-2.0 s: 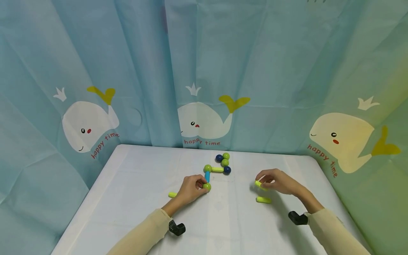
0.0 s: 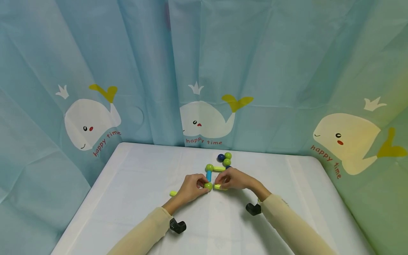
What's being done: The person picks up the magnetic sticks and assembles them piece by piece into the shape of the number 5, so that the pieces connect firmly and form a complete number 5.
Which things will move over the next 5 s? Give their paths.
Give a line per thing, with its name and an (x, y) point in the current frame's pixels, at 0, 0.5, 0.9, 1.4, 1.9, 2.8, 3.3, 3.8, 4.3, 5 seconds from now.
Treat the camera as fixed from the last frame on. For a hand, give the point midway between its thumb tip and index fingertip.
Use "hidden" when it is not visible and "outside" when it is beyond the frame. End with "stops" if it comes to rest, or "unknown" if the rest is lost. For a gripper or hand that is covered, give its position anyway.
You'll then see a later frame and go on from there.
right hand: (226, 187) (225, 187) (225, 187) (226, 185) (241, 180) (245, 160) (239, 154) (236, 155) (236, 156) (242, 157)

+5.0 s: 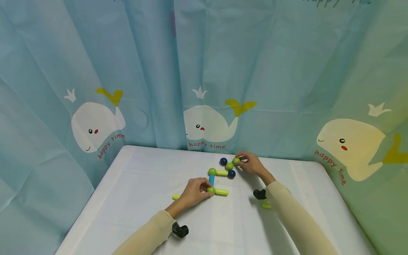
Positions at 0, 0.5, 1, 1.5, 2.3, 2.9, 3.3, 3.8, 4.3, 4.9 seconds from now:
green magnetic ball: (236, 161) (244, 166) (244, 178) (238, 189) (235, 193) stops
right hand: (244, 160) (252, 166) (251, 179) (246, 190) (243, 194) (243, 193) (243, 194) (241, 194) (241, 194) (248, 191)

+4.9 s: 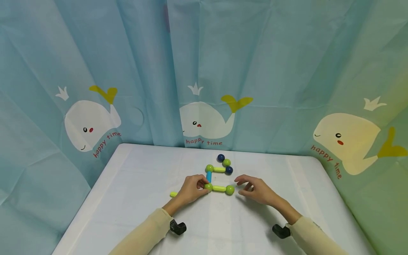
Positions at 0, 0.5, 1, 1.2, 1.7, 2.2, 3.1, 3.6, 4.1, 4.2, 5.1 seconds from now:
lime green magnetic stick: (268, 201) (268, 201) (268, 201) (266, 200) (264, 199) (263, 197) (246, 202) (237, 201) (234, 199) stops
right hand: (245, 187) (262, 194) (269, 202) (270, 202) (270, 200) (269, 196) (252, 199) (243, 198) (241, 197) (241, 197) (238, 198)

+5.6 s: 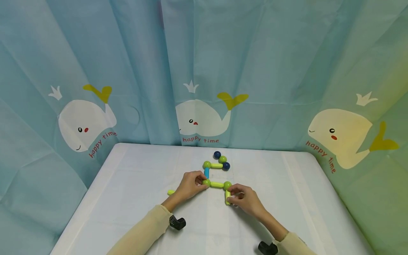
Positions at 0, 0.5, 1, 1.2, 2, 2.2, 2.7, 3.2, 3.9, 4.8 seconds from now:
green magnetic ball: (222, 159) (222, 159) (222, 159) (222, 159) (222, 159) (222, 159) (222, 159) (222, 160) (222, 160) (231, 158)
right hand: (235, 195) (236, 195) (244, 188) (247, 185) (244, 173) (241, 168) (235, 159) (231, 155) (230, 158) (238, 156)

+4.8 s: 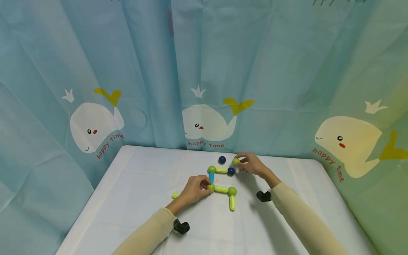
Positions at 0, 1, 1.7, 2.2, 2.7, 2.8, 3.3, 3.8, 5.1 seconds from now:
green magnetic ball: (236, 162) (243, 185) (238, 203) (236, 208) stops
left hand: (220, 188) (221, 185) (221, 182) (222, 182) (231, 184) (234, 186) (241, 195) (242, 200) (242, 199)
right hand: (243, 161) (250, 186) (245, 204) (244, 209) stops

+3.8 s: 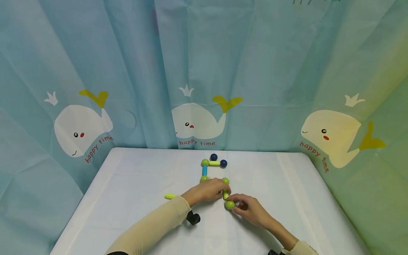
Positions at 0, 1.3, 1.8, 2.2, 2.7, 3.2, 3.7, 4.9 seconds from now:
left hand: (234, 195) (234, 195) (235, 193) (235, 193) (235, 194) (231, 186) (214, 182) (183, 196)

